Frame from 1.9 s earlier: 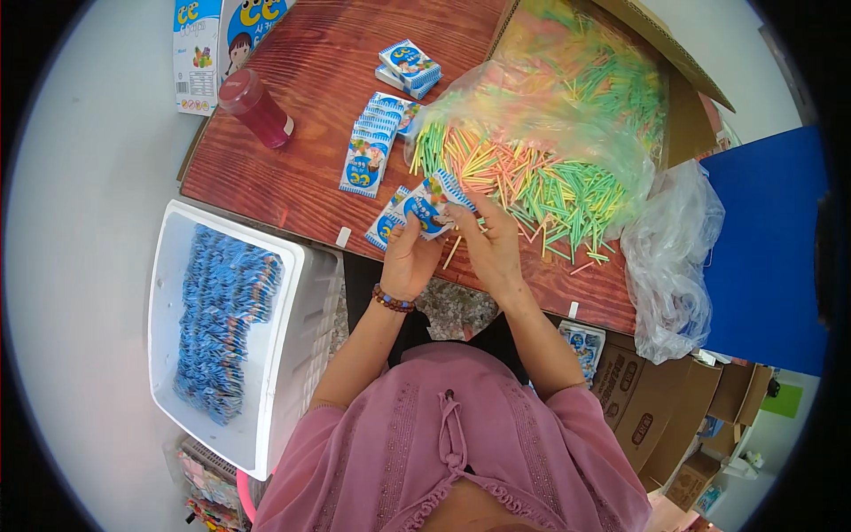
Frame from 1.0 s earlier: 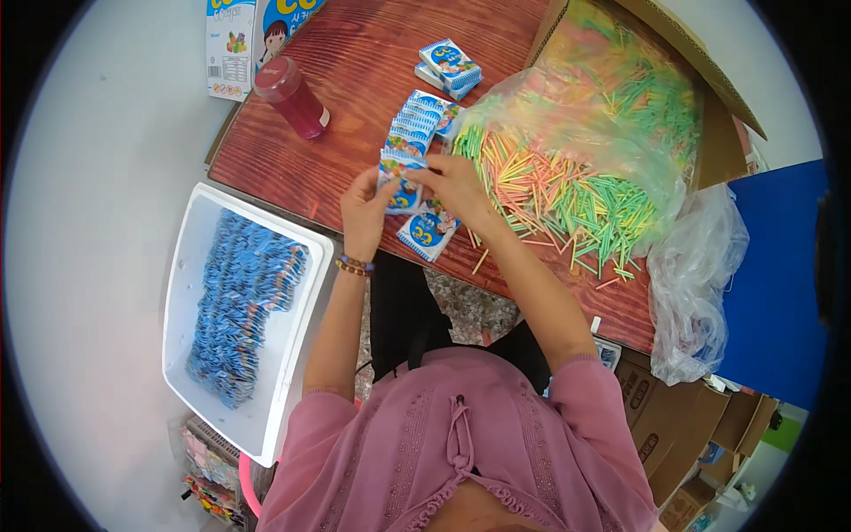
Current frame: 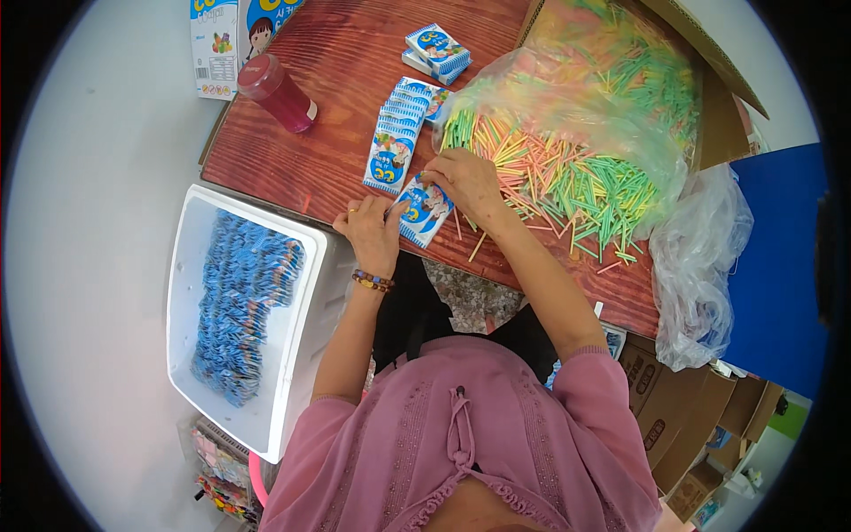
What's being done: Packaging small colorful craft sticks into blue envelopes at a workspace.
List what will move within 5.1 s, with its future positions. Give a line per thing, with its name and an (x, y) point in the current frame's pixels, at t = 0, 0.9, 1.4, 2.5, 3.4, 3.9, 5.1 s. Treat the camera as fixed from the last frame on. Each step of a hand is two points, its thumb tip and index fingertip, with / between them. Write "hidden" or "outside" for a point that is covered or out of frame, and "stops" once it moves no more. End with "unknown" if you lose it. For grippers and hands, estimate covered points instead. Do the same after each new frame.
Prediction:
blue printed envelope: (423, 210) (468, 222) (466, 223) (470, 228) (480, 231) (463, 226) (451, 224)
left hand: (403, 208)/(392, 209) (425, 204)/(428, 200) (412, 201)/(425, 200) (434, 216)/(440, 209) (439, 213)/(450, 210) (432, 219)/(442, 221) (428, 216)/(438, 214)
right hand: (429, 181)/(435, 175) (463, 204)/(468, 212) (489, 210)/(491, 209) (475, 222)/(479, 224) (469, 256)/(463, 235) (500, 150)/(505, 141) (500, 121)/(504, 116)

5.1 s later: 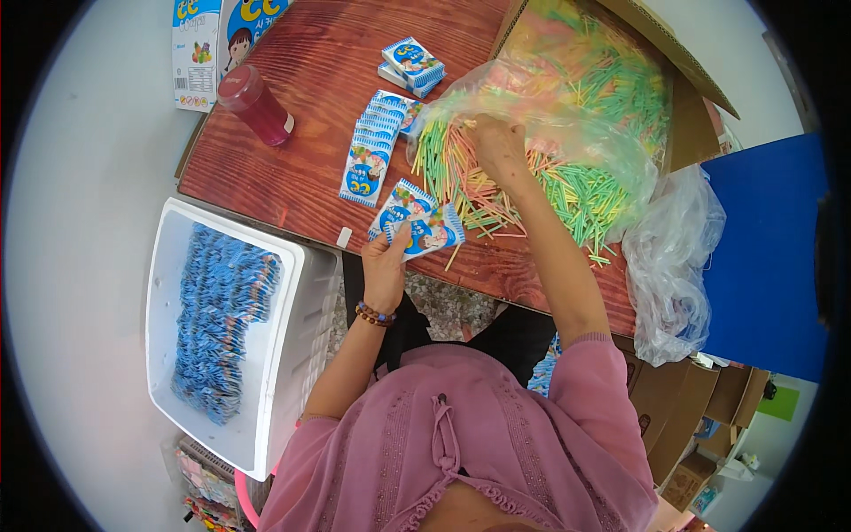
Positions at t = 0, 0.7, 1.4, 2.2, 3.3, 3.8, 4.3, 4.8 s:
blue printed envelope: (428, 234) (446, 211) (444, 206) (405, 203) (360, 181) stops
blue printed envelope: (402, 209) (402, 209) (402, 209) (402, 209) (402, 209) (402, 213) (419, 219) (421, 226)
bunch of colorful sticks: (468, 124) (508, 185) (468, 188) hidden hidden hidden hidden hidden
left hand: (404, 227)/(414, 225) (419, 209)/(436, 211) (410, 206)/(429, 189) (400, 206)/(399, 195) (386, 225)/(372, 225) (375, 222)/(376, 214) (404, 217)/(407, 209) (392, 218)/(407, 216)
right hand: (473, 132)/(477, 127) (524, 176)/(509, 165) (483, 196)/(470, 159) (416, 192)/(414, 193) (430, 209)/(435, 195) (421, 194)/(424, 182) (441, 217)/(440, 218) (454, 245)/(452, 224)

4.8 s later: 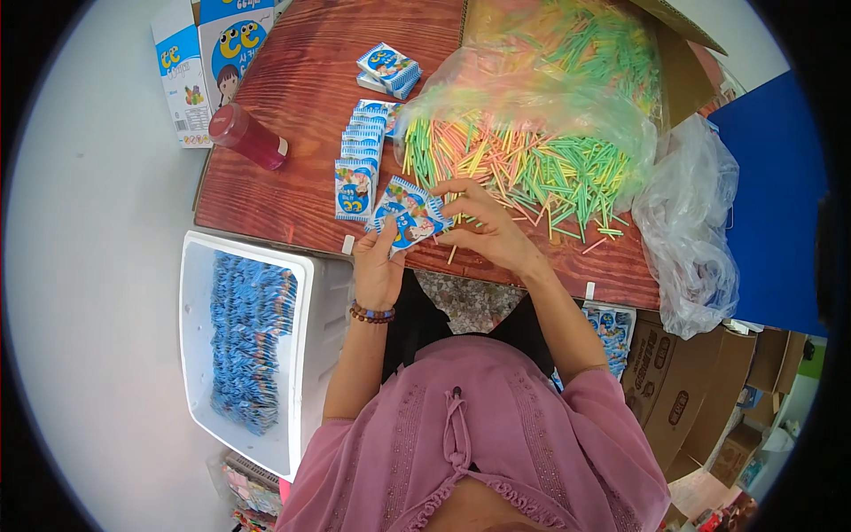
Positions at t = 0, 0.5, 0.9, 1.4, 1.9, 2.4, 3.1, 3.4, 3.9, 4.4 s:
blue printed envelope: (411, 223) (418, 237) (412, 241) (410, 240) (411, 238) (434, 202) (438, 204) (437, 201) (397, 188) (373, 213)
bunch of colorful sticks: hidden hidden hidden hidden (485, 125) (496, 148) (479, 173) (461, 172) hidden hidden
left hand: (387, 220)/(401, 215) (391, 235)/(402, 233) (400, 238)/(410, 238) (400, 239)/(407, 232) (393, 236)/(400, 229) (406, 205)/(420, 208) (412, 205)/(426, 197) (411, 203)/(426, 195) (375, 195)/(393, 182) (356, 216)/(369, 208)
right hand: (447, 237)/(441, 217) (460, 184)/(458, 180) (451, 146)/(461, 133) (452, 141)/(460, 130) (477, 126)/(478, 130) (501, 136)/(492, 130) (476, 172)/(467, 162) (468, 178)/(457, 164) (466, 197)/(463, 189) (437, 220)/(445, 213)

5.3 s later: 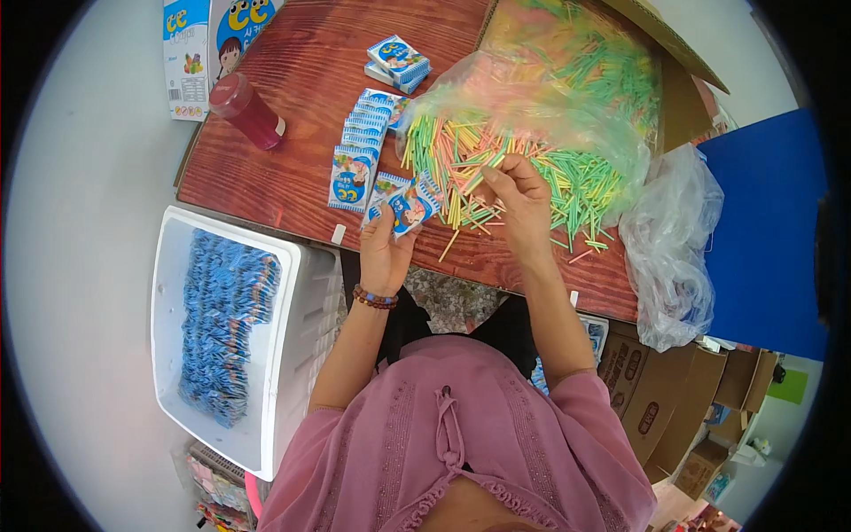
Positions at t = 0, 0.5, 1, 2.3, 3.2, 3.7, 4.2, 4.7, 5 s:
blue printed envelope: (411, 206) (412, 206) (424, 194) (344, 191) stops
blue printed envelope: (384, 194) (384, 194) (384, 194) (384, 194) (392, 205) (414, 223) (421, 227) (417, 228) (413, 226)
few green and yellow sticks: (484, 173) (436, 181) hidden hidden hidden hidden hidden hidden hidden
left hand: (383, 205)/(399, 199) (387, 205)/(403, 196) (386, 203)/(402, 184) (379, 226)/(360, 218) (369, 220)/(362, 212) (393, 209)/(390, 200) (402, 221)/(407, 212) (391, 223)/(397, 219) (382, 220)/(395, 216)
right hand: (486, 170)/(488, 174) (443, 195)/(441, 186) (451, 187)/(442, 181) (403, 191)/(406, 179) (416, 180)/(418, 175) (432, 215)/(432, 219) (443, 218)/(438, 220) (438, 212)/(441, 221) (435, 247)/(435, 236)

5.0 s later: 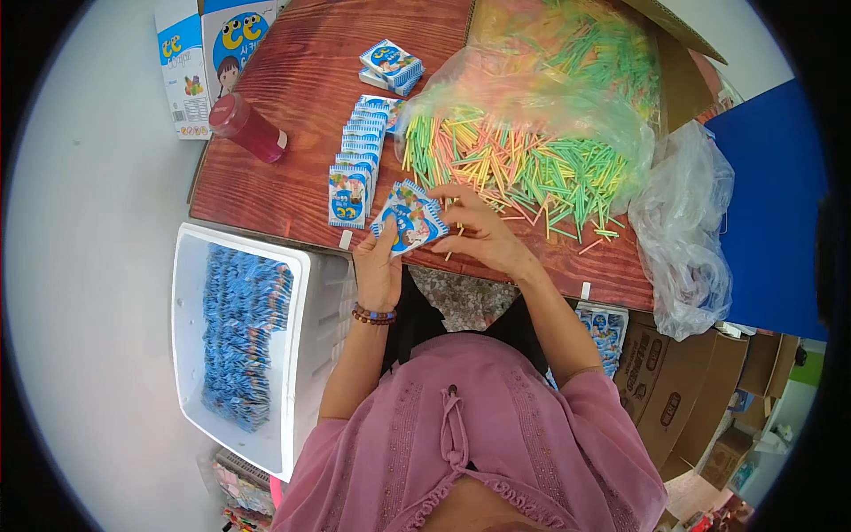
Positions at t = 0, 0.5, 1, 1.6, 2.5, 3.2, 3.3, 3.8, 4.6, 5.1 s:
blue printed envelope: (412, 227) (396, 225) (391, 227) (416, 213) (434, 205) (403, 218) (405, 220) (409, 221) (403, 217) (396, 218)
bunch of colorful sticks: hidden hidden hidden (497, 136) (460, 186) hidden hidden hidden hidden hidden
single yellow stick: (453, 246) (453, 246) (453, 246) (453, 246) (453, 246) (443, 224) (445, 215) (418, 214) hidden hidden
left hand: (388, 223)/(400, 218) (377, 224)/(390, 223) (379, 228)/(387, 221) (395, 210)/(409, 206) (409, 202)/(425, 193) (378, 220)/(398, 210) (380, 222)/(402, 211) (385, 221)/(407, 206) (382, 220)/(400, 202) (407, 221)/(396, 196)
right hand: (439, 246)/(438, 235) (443, 166)/(457, 155) (452, 156)/(458, 150) (496, 132)/(477, 135) (472, 173)/(454, 168) (455, 250)/(454, 244) (456, 235)/(454, 231) (437, 201)/(435, 197) (429, 196)/(424, 183) (418, 205)/(412, 203)

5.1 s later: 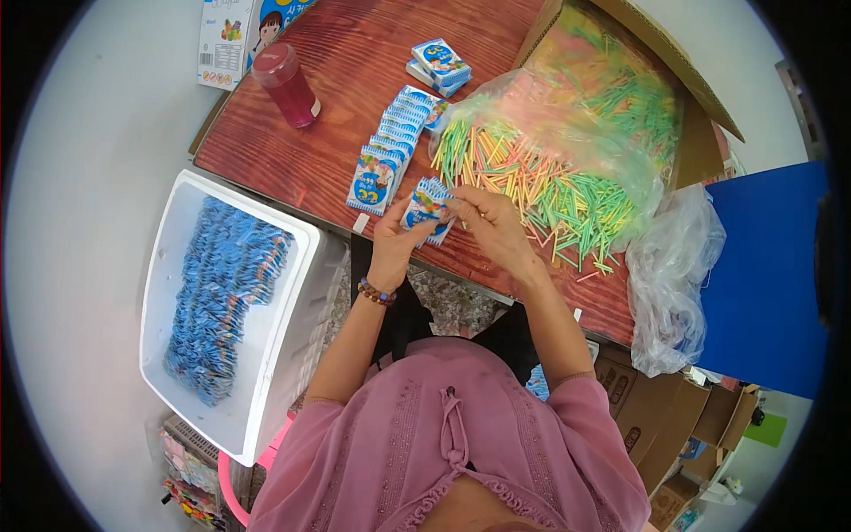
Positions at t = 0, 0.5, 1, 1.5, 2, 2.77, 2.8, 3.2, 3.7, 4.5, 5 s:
blue printed envelope: (428, 213) (371, 188) stops
blue printed envelope: hidden hidden (422, 213) (423, 216) (425, 213) (439, 230) (438, 230) (435, 231) (434, 229) (445, 232) (448, 233)
left hand: (428, 219)/(420, 192) (358, 209)/(342, 191) (410, 229)/(394, 212) (407, 226)/(394, 216) (403, 215)/(398, 211) (410, 216)/(419, 211) (409, 216)/(418, 211) (424, 228)/(428, 221) (412, 221)/(420, 216) (420, 222)/(429, 222) (425, 224)/(434, 227)
right hand: (450, 206)/(442, 203) (383, 176)/(393, 188) (451, 201)/(453, 195) (444, 192)/(451, 187) (445, 197)/(450, 200) (467, 205)/(455, 205) (468, 205)/(455, 205) (457, 225)/(450, 222) (486, 218)/(479, 214) (494, 167)/(493, 160) (490, 147)/(494, 143)

